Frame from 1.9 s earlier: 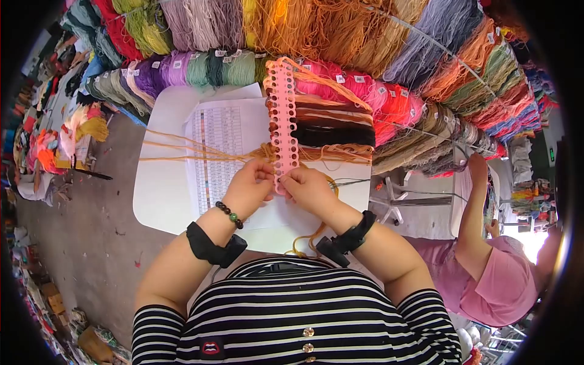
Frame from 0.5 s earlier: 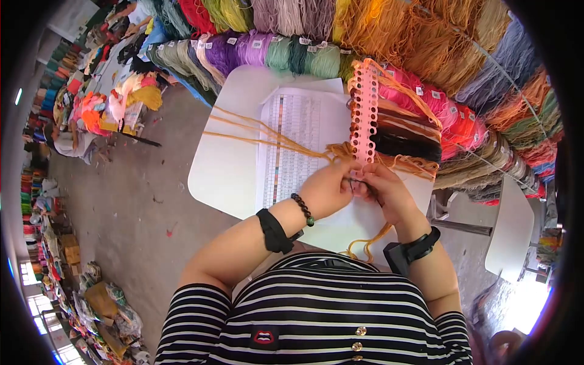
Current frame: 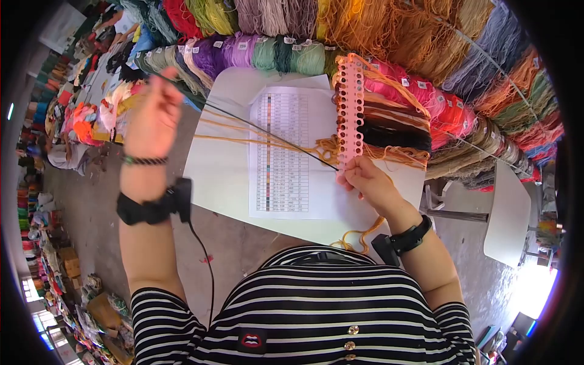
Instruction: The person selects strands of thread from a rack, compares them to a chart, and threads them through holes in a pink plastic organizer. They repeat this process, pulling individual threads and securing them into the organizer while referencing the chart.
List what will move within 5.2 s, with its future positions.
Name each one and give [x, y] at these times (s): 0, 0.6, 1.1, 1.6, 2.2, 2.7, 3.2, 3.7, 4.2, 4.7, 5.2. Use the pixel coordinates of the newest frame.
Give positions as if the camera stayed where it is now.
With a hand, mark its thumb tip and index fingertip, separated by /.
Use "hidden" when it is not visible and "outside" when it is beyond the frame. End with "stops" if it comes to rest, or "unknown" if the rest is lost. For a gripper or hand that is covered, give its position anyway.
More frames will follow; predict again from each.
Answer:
pink plastic thread organizer: [351, 115] [351, 116] [352, 117] [353, 121] [355, 126] [396, 168] [403, 170] stops
printed paper color chart: [290, 151] [290, 151] [290, 151] [290, 151] [290, 151] [341, 175] [346, 176] stops
dark green thread strand: [260, 128] [300, 152] stops
light blue thread strand: hidden hidden hidden hidden hidden hidden hidden hidden hidden [410, 85] [550, 181]
left hand: [159, 83]/[174, 75] [263, 192]/[263, 174] [274, 199]/[277, 177] [277, 199]/[280, 178] [281, 200]/[285, 179] [319, 222]/[328, 202] [328, 218]/[335, 202] [324, 215]/[330, 200] [322, 217]/[327, 203] [329, 211]/[328, 204] [330, 205]/[327, 203]
right hand: [348, 174]/[347, 171] [344, 176]/[346, 173] [348, 178]/[346, 174] [407, 106]/[404, 101] [342, 88]/[342, 68] [386, 123]/[389, 107] [364, 75]/[364, 75] [368, 76]/[367, 78] [380, 86]/[380, 89] [461, 117]/[457, 119] unknown

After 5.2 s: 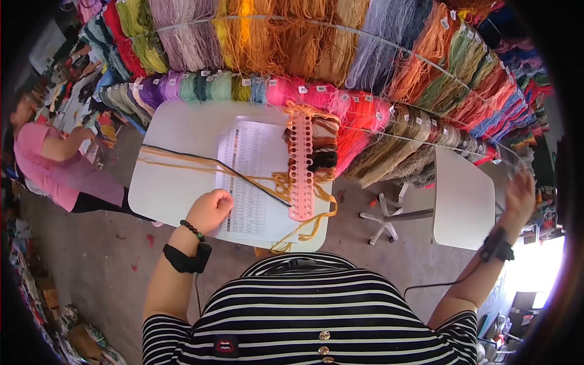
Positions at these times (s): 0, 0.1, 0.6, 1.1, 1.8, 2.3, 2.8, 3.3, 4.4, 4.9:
light blue thread strand: [506, 151] [511, 212] [291, 212] [295, 214] [292, 212] [293, 214] [228, 222] [277, 234] stops
left hand: [231, 203]/[231, 203] [236, 200]/[237, 199] [281, 206]/[283, 207] [297, 216]/[292, 203] [288, 211]/[285, 202] [295, 224]/[297, 201] [152, 221]/[161, 212] [186, 253]/[188, 249] [209, 205]/[213, 201] [209, 204]/[213, 201]
right hand: [525, 184]/[524, 175] [537, 200]/[538, 192] [303, 212]/[302, 213] [304, 212]/[305, 218] [304, 213]/[303, 212] [302, 211]/[299, 208] [303, 214]/[300, 210] [280, 135]/[280, 136] [263, 89]/[263, 89] [264, 96]/[264, 99]

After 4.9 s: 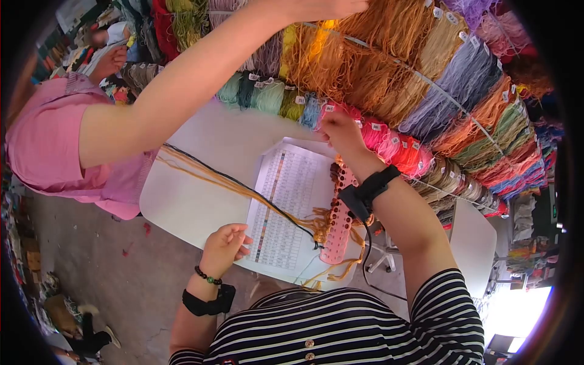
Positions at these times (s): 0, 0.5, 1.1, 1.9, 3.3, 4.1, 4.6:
pink plastic thread organizer: [340, 217] [340, 217] [340, 217] [340, 217] [351, 208] stops
light blue thread strand: hidden [311, 111] [319, 114] [507, 273] [326, 252] [325, 248] [309, 245]
left hand: [242, 234]/[245, 228] [242, 234]/[244, 228] [242, 234]/[245, 228] [275, 240]/[278, 240] [332, 257]/[331, 244] [330, 252]/[328, 238] [306, 234]/[309, 229]
right hand: [323, 124]/[322, 128] [312, 112]/[311, 113] [319, 112]/[319, 112] [521, 274]/[522, 268] [341, 256]/[338, 263] [341, 252]/[340, 252] [341, 251]/[339, 249]

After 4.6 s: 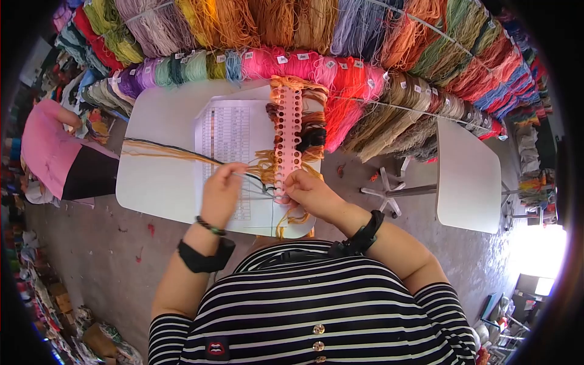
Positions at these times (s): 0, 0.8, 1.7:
light blue thread strand: [255, 190] [273, 220] [273, 220]
left hand: [238, 176]/[242, 171] [179, 236]/[177, 231] [202, 207]/[192, 190]
right hand: [287, 189]/[286, 188] [300, 174]/[303, 158] [296, 144]/[276, 133]

